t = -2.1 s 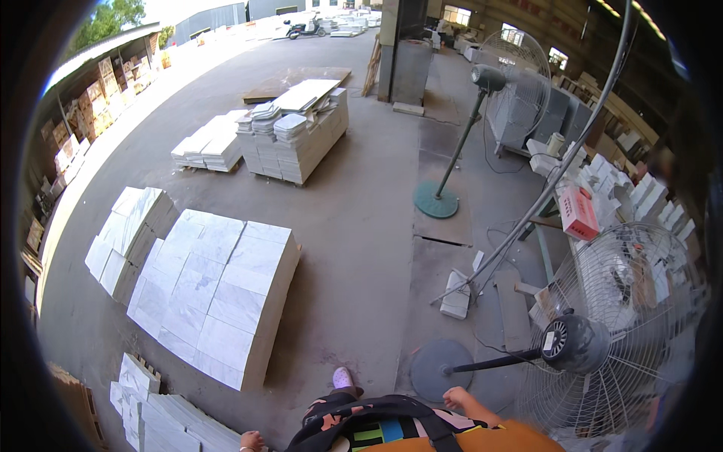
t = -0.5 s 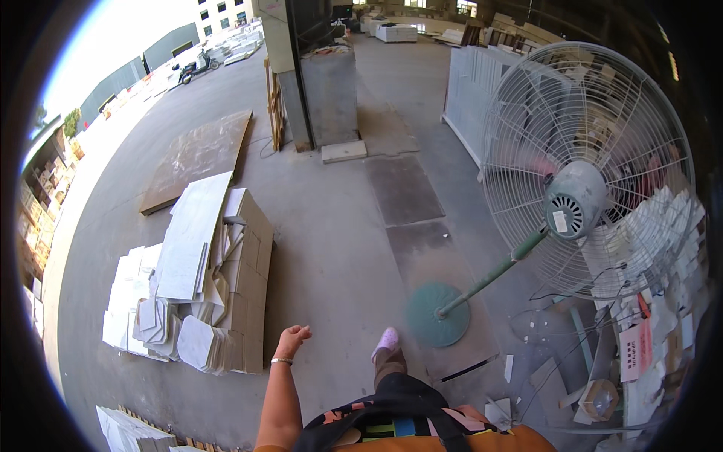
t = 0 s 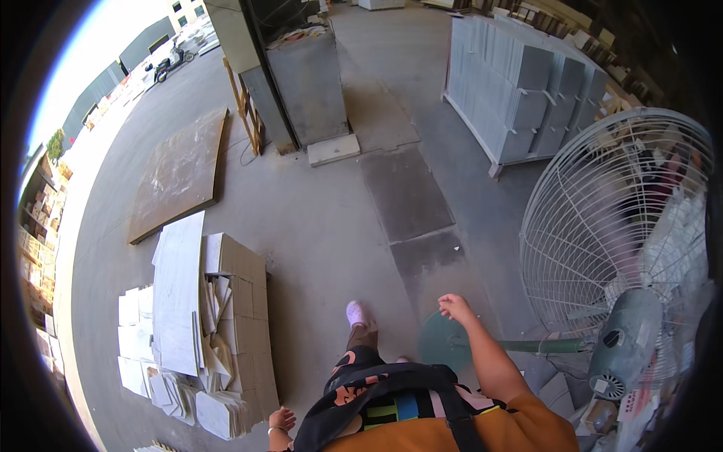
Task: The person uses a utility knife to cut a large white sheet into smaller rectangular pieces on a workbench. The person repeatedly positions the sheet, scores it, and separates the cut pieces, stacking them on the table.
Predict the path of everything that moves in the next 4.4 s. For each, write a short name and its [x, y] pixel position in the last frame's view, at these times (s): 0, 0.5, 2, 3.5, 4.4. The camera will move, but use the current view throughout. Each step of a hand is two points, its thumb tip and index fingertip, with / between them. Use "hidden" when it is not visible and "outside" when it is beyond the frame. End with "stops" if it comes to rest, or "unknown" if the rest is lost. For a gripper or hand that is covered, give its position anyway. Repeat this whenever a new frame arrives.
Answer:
left hand: [282, 405]/[288, 409] [293, 222]/[292, 227] [382, 110]/[379, 122] [360, 20]/[357, 23] outside
right hand: [438, 305]/[437, 303] [442, 296]/[439, 300] [458, 105]/[458, 107] [402, 23]/[402, 25] outside

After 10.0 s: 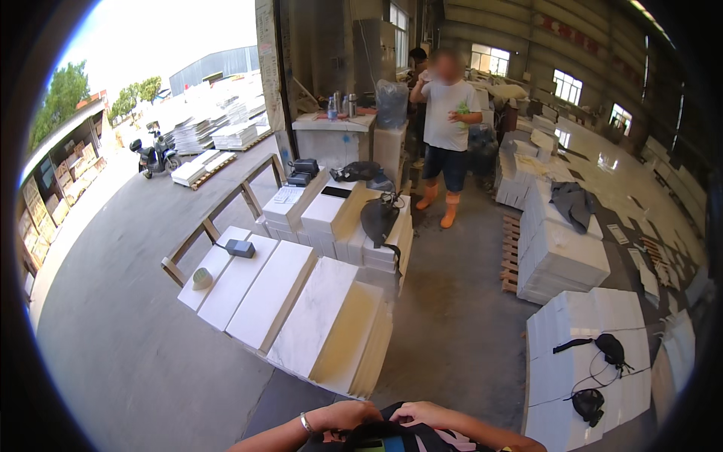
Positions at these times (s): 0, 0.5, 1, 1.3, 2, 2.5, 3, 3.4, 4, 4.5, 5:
left hand: [369, 429]/[381, 422] [387, 422]/[389, 415] [378, 419]/[386, 413] [378, 422]/[385, 412] [374, 413]/[382, 406] [378, 412]/[381, 405] [376, 412]/[383, 408] [370, 416]/[381, 409] [370, 413]/[383, 403] [363, 409]/[372, 408] [368, 409]/[372, 405]
right hand: [394, 429]/[388, 422] [405, 425]/[396, 415] [393, 425]/[389, 415] [385, 416]/[389, 407] [383, 409]/[384, 404] [385, 407]/[382, 405] [392, 420]/[385, 413] [389, 418]/[386, 411] [384, 413]/[386, 409] stops

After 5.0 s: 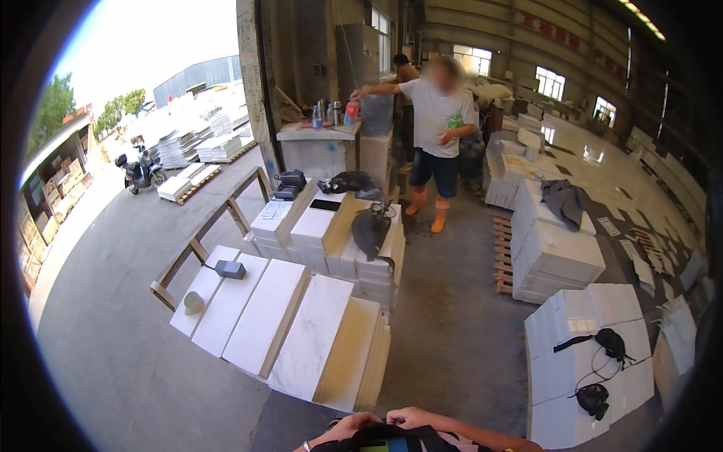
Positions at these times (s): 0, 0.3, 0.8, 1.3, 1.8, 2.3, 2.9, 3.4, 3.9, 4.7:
black waist bag with buckle strap: hidden hidden hidden [284, 444] outside outside outside outside [338, 414] [312, 349]
left hand: [376, 429]/[380, 424] [378, 430]/[381, 426] [368, 428]/[367, 424] [255, 417]/[274, 407] outside/[214, 425] outside outside/[231, 420] [365, 327]/[349, 275] [294, 404]/[321, 397] [273, 360]/[300, 357]
right hand: [389, 432]/[388, 426] [388, 433]/[392, 427] [390, 436]/[397, 433] [439, 416]/[441, 418] [453, 433]/[448, 430] [420, 418]/[398, 410] outside outside [372, 368]/[364, 384] [355, 309]/[336, 303]

